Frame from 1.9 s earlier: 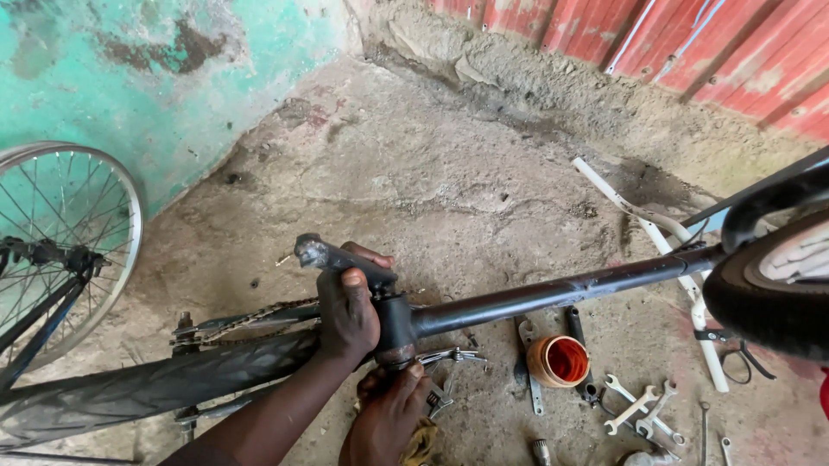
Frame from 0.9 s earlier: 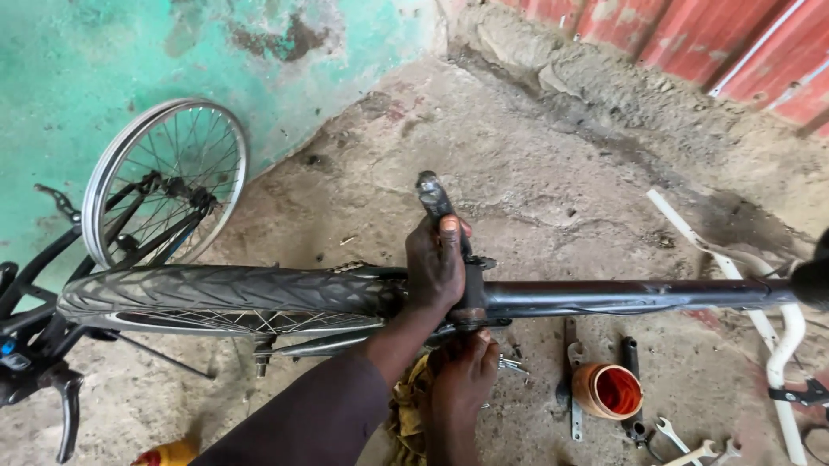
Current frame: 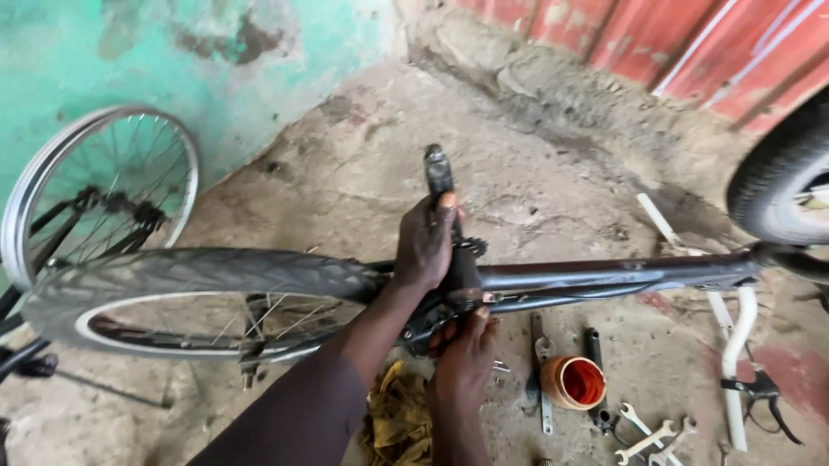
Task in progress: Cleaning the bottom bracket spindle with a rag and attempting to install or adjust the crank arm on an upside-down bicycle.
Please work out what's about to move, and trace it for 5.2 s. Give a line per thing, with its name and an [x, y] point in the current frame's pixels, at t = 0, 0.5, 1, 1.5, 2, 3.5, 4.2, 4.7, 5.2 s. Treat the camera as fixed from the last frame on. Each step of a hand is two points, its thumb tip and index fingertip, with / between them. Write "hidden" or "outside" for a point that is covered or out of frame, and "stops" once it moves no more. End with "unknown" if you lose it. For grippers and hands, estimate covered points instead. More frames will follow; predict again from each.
large adjustable wrench: [474, 394] [474, 394] [474, 394] [474, 394] [474, 394] [474, 394] [474, 394] [464, 376] [477, 375]
black crank arm with chainring: [444, 197] [432, 194] [434, 196] [444, 200] [442, 192] [434, 197] [448, 194] [454, 198] [456, 213]
left hand: [450, 198]/[462, 216] [435, 199]/[456, 215] [439, 202]/[457, 219] [448, 207]/[452, 224] [445, 200]/[451, 219] [447, 209]/[451, 218] [446, 202]/[463, 202] [459, 202]/[472, 208] [402, 136]/[426, 130]
right hand: [486, 309]/[463, 311] [471, 309]/[475, 313] [470, 305]/[473, 311] [448, 309]/[472, 310] [447, 303]/[477, 308] [405, 454]/[421, 462] unknown

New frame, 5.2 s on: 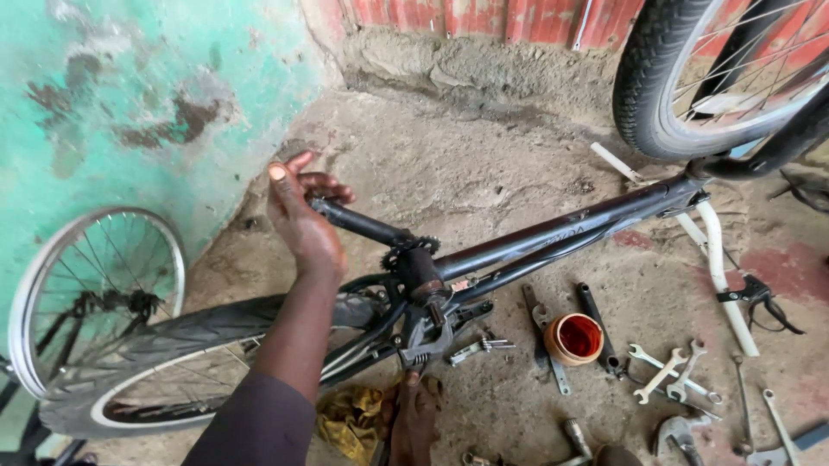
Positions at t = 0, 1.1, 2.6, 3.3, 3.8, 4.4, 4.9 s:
large adjustable wrench: [412, 373] [410, 351] [442, 366] hidden hidden [374, 358] [371, 335]
black crank arm with chainring: [363, 225] [357, 236] [356, 233] [348, 251] [360, 249] stops
left hand: [282, 171]/[312, 158] [291, 178]/[321, 198] [310, 194]/[315, 191] [345, 261]/[322, 261] [370, 243]/[339, 265] [375, 256]/[332, 281] [373, 259]/[333, 278]
right hand: [418, 376]/[393, 401] [404, 348]/[368, 369] [431, 377]/[419, 395] unknown

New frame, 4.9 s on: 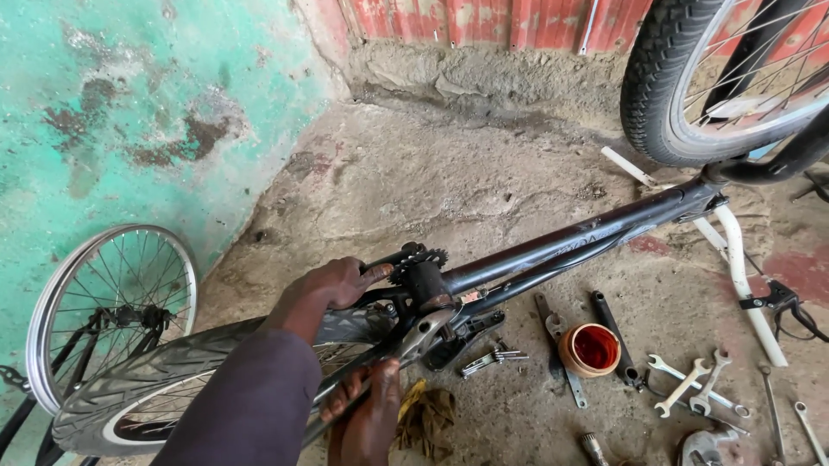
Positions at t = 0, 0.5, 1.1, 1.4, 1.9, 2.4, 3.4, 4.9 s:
large adjustable wrench: [386, 362] [390, 358] [398, 349] [399, 358] [405, 353] [387, 365] [411, 380] [415, 372]
right hand: [401, 364]/[371, 373] [412, 358]/[368, 362] [411, 353]/[369, 365] [418, 362]/[370, 373] [411, 357]/[373, 376] [402, 360]/[362, 370] [429, 371]/[397, 405] [426, 362]/[406, 393]

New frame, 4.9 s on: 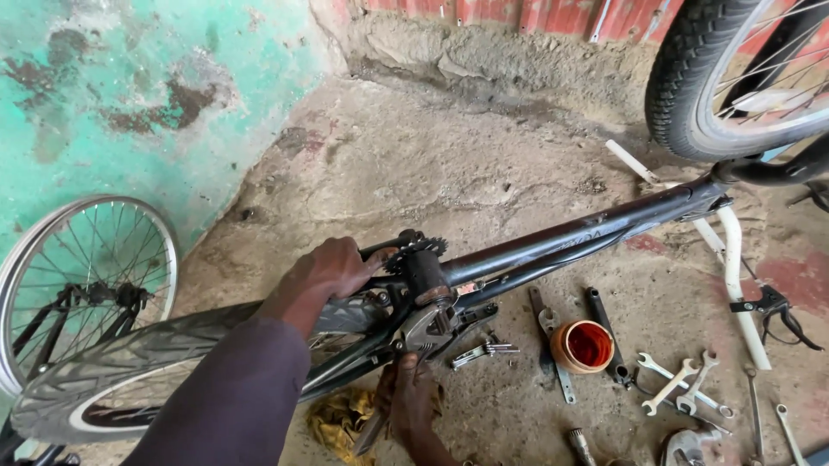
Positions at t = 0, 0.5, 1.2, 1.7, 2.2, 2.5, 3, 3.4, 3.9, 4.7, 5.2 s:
large adjustable wrench: [404, 362] [413, 373] [404, 359] [407, 357] [423, 348] [428, 346] [436, 346] [442, 360] [431, 369] [417, 410] [441, 404]
black crank arm with chainring: [378, 250] [379, 249] [376, 255] [381, 256] [398, 255] [399, 254] [403, 256] [400, 251] [402, 252] [395, 249] [395, 253]
left hand: [393, 253]/[349, 287] [385, 253]/[352, 290] [367, 273]/[360, 267] [374, 252]/[378, 248] [417, 224]/[403, 233] [424, 235]/[416, 245] [423, 235]/[409, 247] [419, 233]/[412, 245] [420, 233]/[413, 240] [411, 233]/[405, 244] [406, 231]/[393, 237]
right hand: [416, 353]/[394, 383] [416, 377]/[397, 369] [418, 348]/[399, 371] [420, 347]/[401, 364] [428, 344]/[421, 366] [435, 343]/[428, 361] [439, 342]/[434, 368] [448, 365]/[438, 383] [433, 373]/[425, 385] [423, 420]/[417, 423] [445, 410]/[450, 427]

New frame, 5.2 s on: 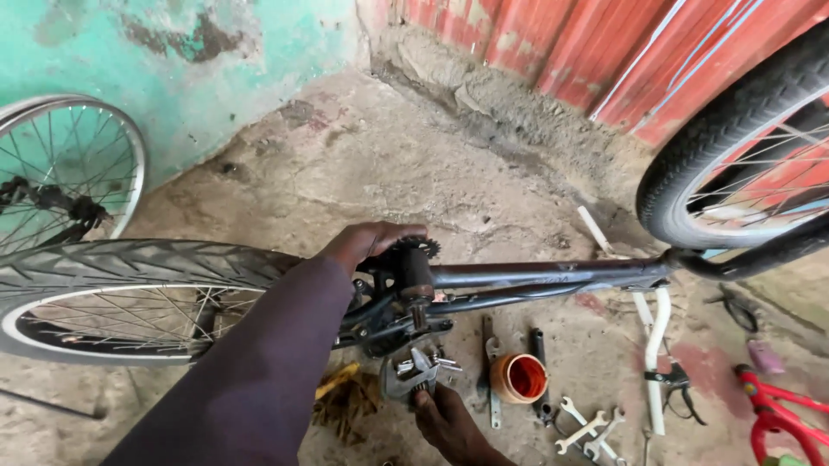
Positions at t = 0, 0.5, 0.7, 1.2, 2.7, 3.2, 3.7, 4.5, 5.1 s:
large adjustable wrench: [418, 384] [420, 347] [421, 341] [433, 328] [428, 331] [431, 327] [431, 325] [436, 325] [439, 324]
left hand: [424, 228]/[402, 232] [425, 233]/[413, 241] [426, 235]/[412, 240] [425, 234]/[413, 239] [424, 235]/[415, 240] [423, 234]/[416, 241] [428, 237]/[412, 239] stops
right hand: [422, 389]/[421, 407] [418, 351]/[416, 363] [417, 343]/[408, 357] [423, 329]/[412, 348] [421, 338]/[410, 356] [426, 337]/[419, 363] [427, 336]/[418, 364] [427, 335]/[415, 350] [428, 332]/[412, 348]

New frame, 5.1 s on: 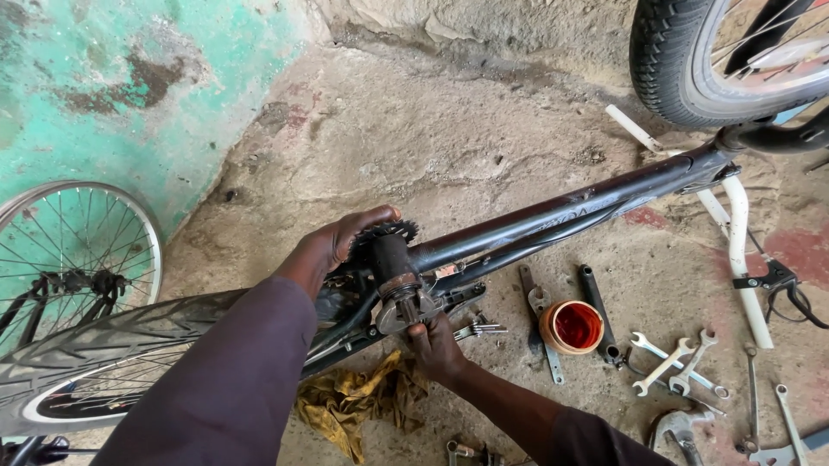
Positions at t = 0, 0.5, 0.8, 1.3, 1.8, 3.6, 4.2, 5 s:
large adjustable wrench: [413, 322] [417, 317] [423, 313] [427, 309] [429, 314] outside stops
dirty yellow rag: [359, 399] [359, 399] [359, 399] [359, 399] [359, 399] [359, 399] [411, 428] hidden
black crank arm with chainring: [377, 230] [379, 229] [377, 226] [378, 227] [380, 232] [391, 188] outside outside
bottom bracket lock ring: [402, 286] [403, 283] [402, 280] [403, 282] [404, 287] [418, 249] [418, 249] hidden
left hand: [390, 215]/[388, 217] [391, 206]/[398, 216] [392, 206]/[398, 217] [390, 206]/[396, 216] [395, 208]/[400, 214] [387, 223]/[379, 216] outside outside
right hand: [415, 326]/[409, 343] [416, 321]/[403, 330] [421, 319]/[417, 325] [421, 320]/[421, 325] [421, 326]/[420, 333] unknown

